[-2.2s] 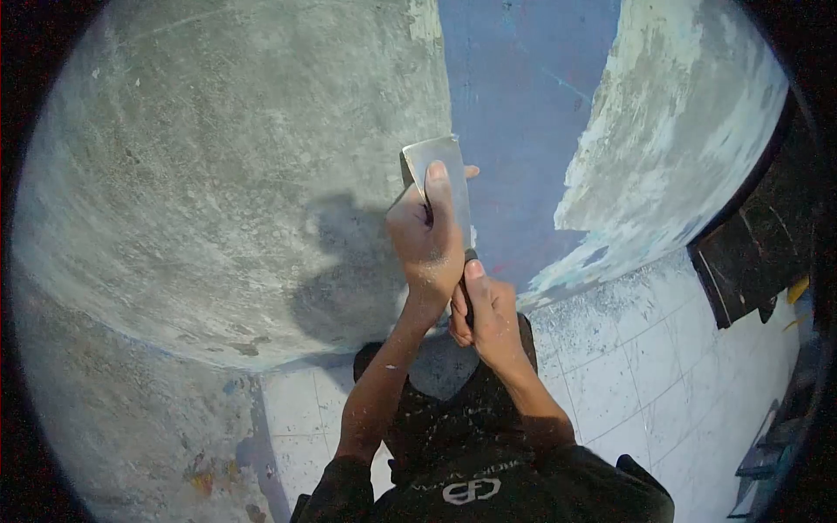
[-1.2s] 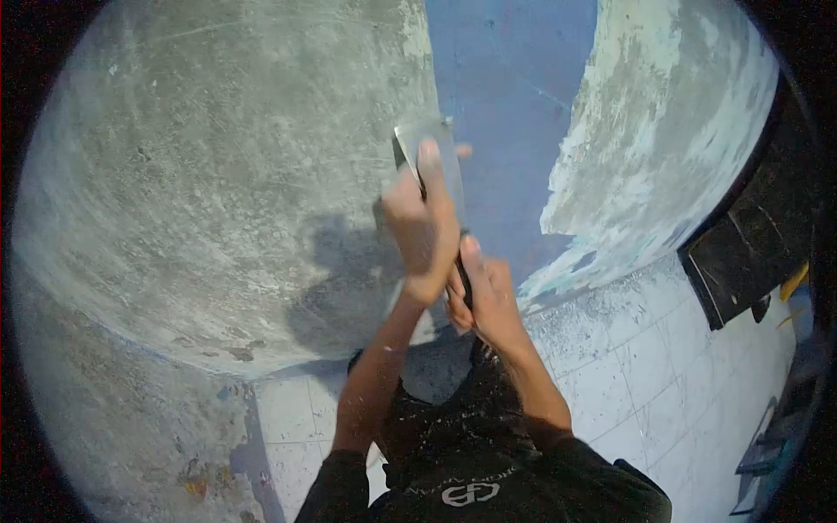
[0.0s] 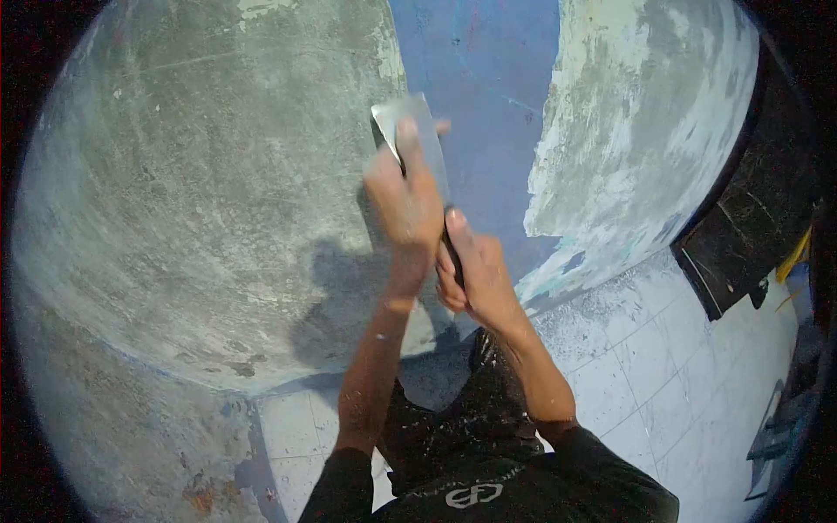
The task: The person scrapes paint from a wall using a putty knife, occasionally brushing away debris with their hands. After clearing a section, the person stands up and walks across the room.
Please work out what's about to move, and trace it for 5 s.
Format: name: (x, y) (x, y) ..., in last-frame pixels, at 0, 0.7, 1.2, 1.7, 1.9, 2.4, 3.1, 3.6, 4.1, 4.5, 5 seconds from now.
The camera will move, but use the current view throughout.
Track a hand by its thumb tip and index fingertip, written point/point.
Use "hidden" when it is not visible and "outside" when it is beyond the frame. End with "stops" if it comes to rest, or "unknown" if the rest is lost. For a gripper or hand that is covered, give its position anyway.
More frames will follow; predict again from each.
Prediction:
metal putty knife with black handle: (437, 183) (441, 199) (439, 177) (443, 209) (442, 145) (442, 187) (445, 173) (450, 185) (450, 150) (446, 163) (437, 185)
left hand: (407, 130)/(438, 141) (407, 153)/(439, 160) (404, 124)/(440, 135) (402, 135)/(441, 142) (406, 88)/(444, 103) (397, 111)/(438, 118) (398, 106)/(443, 118) (401, 110)/(445, 122) (395, 84)/(443, 101) (397, 97)/(441, 107) (404, 114)/(446, 132)
right hand: (461, 217)/(458, 281) (462, 232)/(463, 293) (465, 208)/(472, 275) (464, 222)/(470, 283) (467, 180)/(471, 250) (471, 196)/(481, 262) (475, 192)/(482, 261) (476, 185)/(483, 254) (480, 170)/(491, 244) (478, 184)/(487, 256) (462, 211)/(458, 278)

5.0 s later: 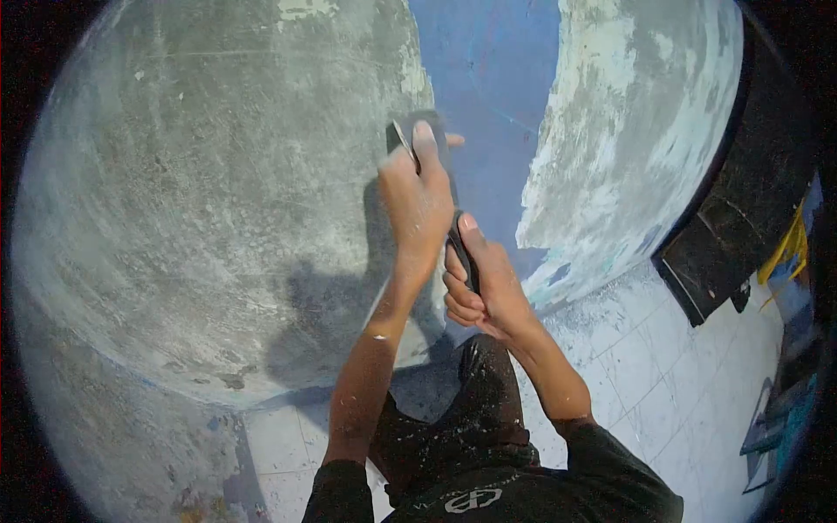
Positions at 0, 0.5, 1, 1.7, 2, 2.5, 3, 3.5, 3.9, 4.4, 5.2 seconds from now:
metal putty knife with black handle: (450, 194) (451, 212) (462, 169) (452, 186) (447, 224) (447, 205) (467, 205) (458, 179) (464, 185) (459, 176) (465, 196)
left hand: (424, 127)/(456, 146) (426, 144)/(455, 162) (439, 120)/(464, 138) (436, 119)/(455, 140) (428, 160)/(447, 178) (432, 145)/(450, 164) (434, 137)/(463, 155) (423, 116)/(458, 131) (428, 125)/(469, 145) (426, 116)/(467, 140) (426, 116)/(457, 133)
right hand: (473, 218)/(468, 279) (468, 226)/(466, 285) (480, 205)/(480, 273) (471, 212)/(461, 270) (466, 245)/(461, 301) (466, 230)/(464, 291) (487, 219)/(482, 280) (484, 196)/(488, 256) (486, 207)/(488, 266) (480, 201)/(482, 262) (487, 195)/(491, 257)

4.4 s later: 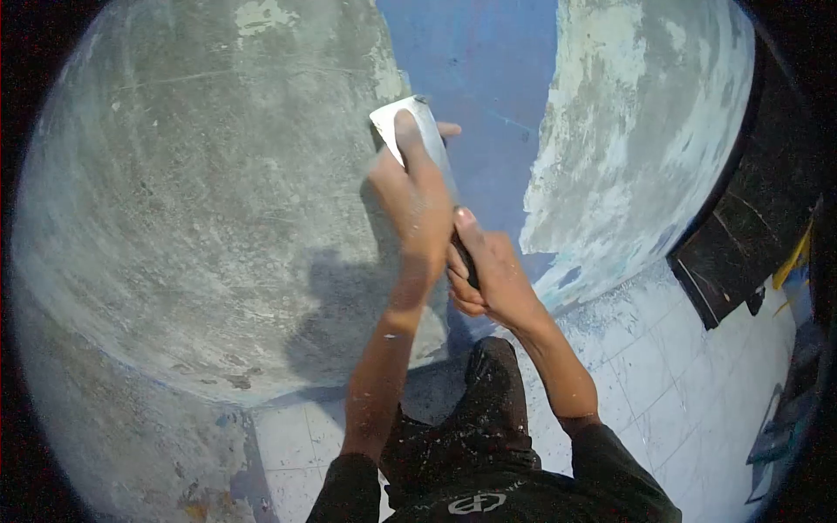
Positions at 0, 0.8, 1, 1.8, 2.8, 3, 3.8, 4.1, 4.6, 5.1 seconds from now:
metal putty knife with black handle: (443, 188) (449, 211) (441, 123) (529, 385) (668, 485) (650, 439) (678, 391) (649, 305) (716, 478) (709, 403)
left hand: (403, 124)/(455, 146) (401, 124)/(443, 139) (393, 64)/(443, 92) (500, 292)/(507, 271) (91, 237)/(119, 162) unknown
right hand: (467, 215)/(470, 280) (473, 210)/(479, 276) (473, 159)/(480, 238) (522, 397)/(522, 413) (648, 503)/(649, 507) (630, 461)/(635, 456) (677, 395)/(682, 403) (666, 331)/(684, 347) (679, 522)/outside (697, 444)/(694, 481)

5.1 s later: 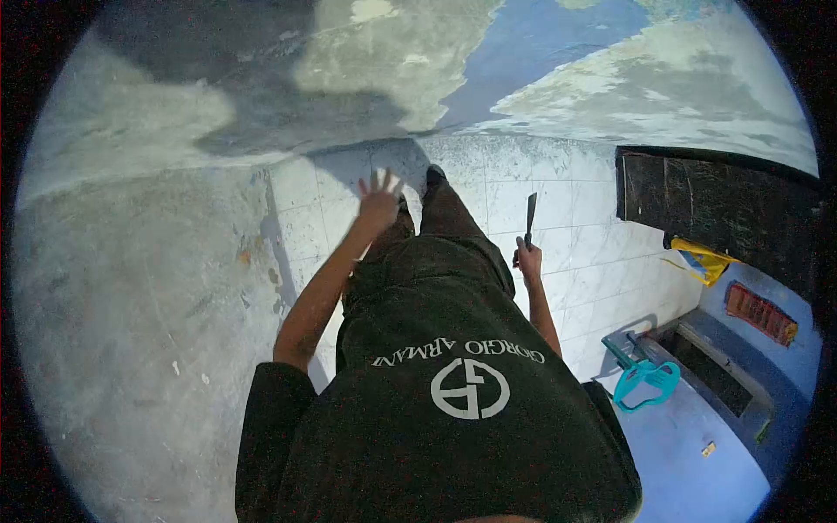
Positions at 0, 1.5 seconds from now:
metal putty knife with black handle: (530, 228) (528, 272)
left hand: (405, 209)/(405, 185) (377, 309)/(376, 309)
right hand: (517, 237)/(515, 254) (523, 282)/(527, 291)

